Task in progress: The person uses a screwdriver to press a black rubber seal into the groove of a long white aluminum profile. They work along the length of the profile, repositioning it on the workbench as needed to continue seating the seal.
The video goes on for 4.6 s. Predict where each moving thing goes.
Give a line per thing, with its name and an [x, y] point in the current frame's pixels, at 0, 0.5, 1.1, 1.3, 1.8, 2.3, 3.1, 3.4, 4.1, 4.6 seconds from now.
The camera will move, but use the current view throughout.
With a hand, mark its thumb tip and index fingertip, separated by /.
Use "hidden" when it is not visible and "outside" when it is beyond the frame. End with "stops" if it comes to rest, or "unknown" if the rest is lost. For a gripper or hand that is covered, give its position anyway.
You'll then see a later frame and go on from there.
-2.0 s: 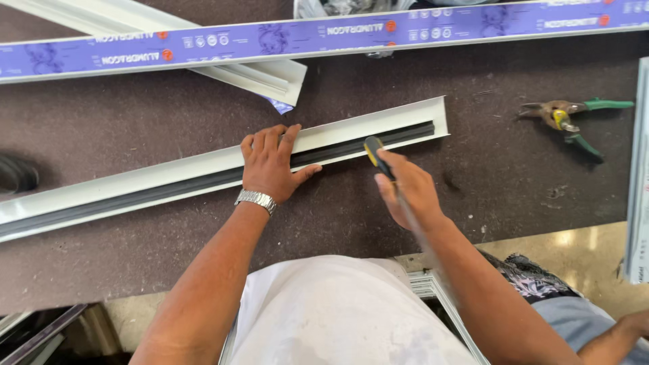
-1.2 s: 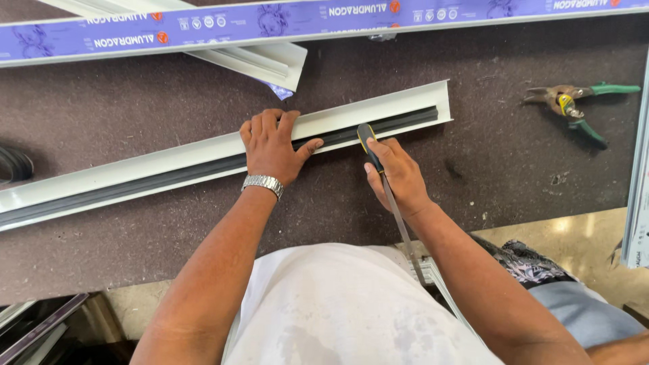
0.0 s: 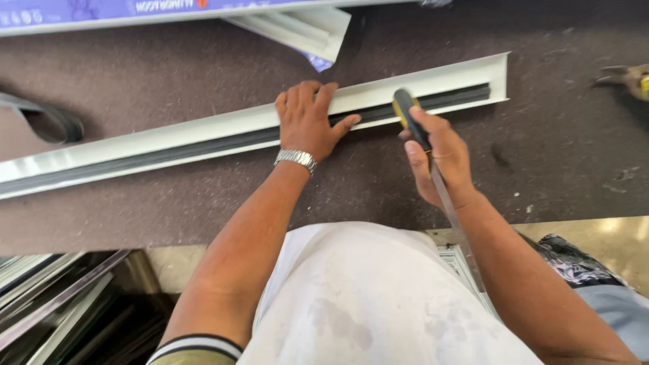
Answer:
left hand: [357, 124]/[333, 93] [357, 127]/[332, 94] [357, 126]/[333, 94] [356, 125]/[333, 94] [356, 124]/[332, 91] [356, 124]/[333, 92] [357, 124]/[333, 91] [357, 125]/[333, 92] [320, 125]/[302, 91] [272, 125]/[257, 92]
right hand: [406, 144]/[409, 118] [397, 149]/[400, 124] [400, 150]/[399, 125] [402, 150]/[401, 127] [403, 146]/[404, 123] [405, 146]/[407, 123] [400, 150]/[401, 126] [392, 151]/[390, 126] [382, 148]/[383, 123] [355, 136]/[358, 114]

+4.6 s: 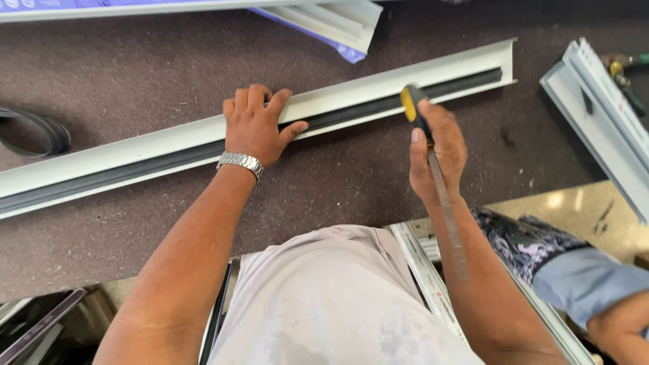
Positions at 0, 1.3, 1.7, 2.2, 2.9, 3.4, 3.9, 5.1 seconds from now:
left hand: [303, 130]/[286, 96] [304, 124]/[287, 90] [303, 125]/[286, 91] [303, 124]/[287, 90] [305, 126]/[290, 92] [311, 131]/[296, 97] [348, 112]/[336, 77] [264, 154]/[250, 101]
right hand: [410, 132]/[412, 112] [376, 129]/[385, 112] [375, 131]/[375, 115] [364, 128]/[367, 111] [367, 126]/[367, 113] [368, 130]/[369, 118] [369, 127]/[374, 112] [366, 141]/[368, 119]

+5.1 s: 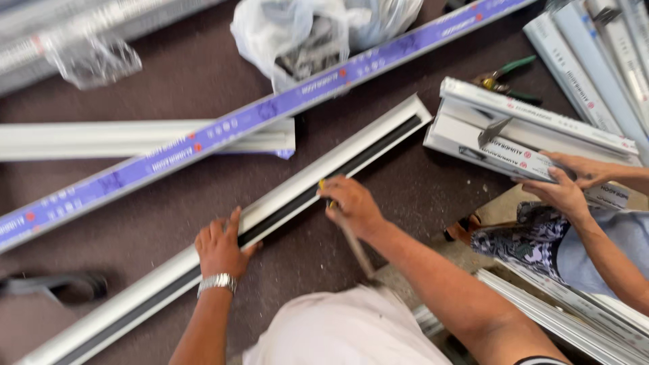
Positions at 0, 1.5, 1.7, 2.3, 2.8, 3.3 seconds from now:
right hand: [329, 211]/[323, 195] [328, 197]/[326, 186] [327, 202]/[325, 190] [318, 206]/[313, 194] [308, 212]/[306, 200] [304, 214]/[301, 203]

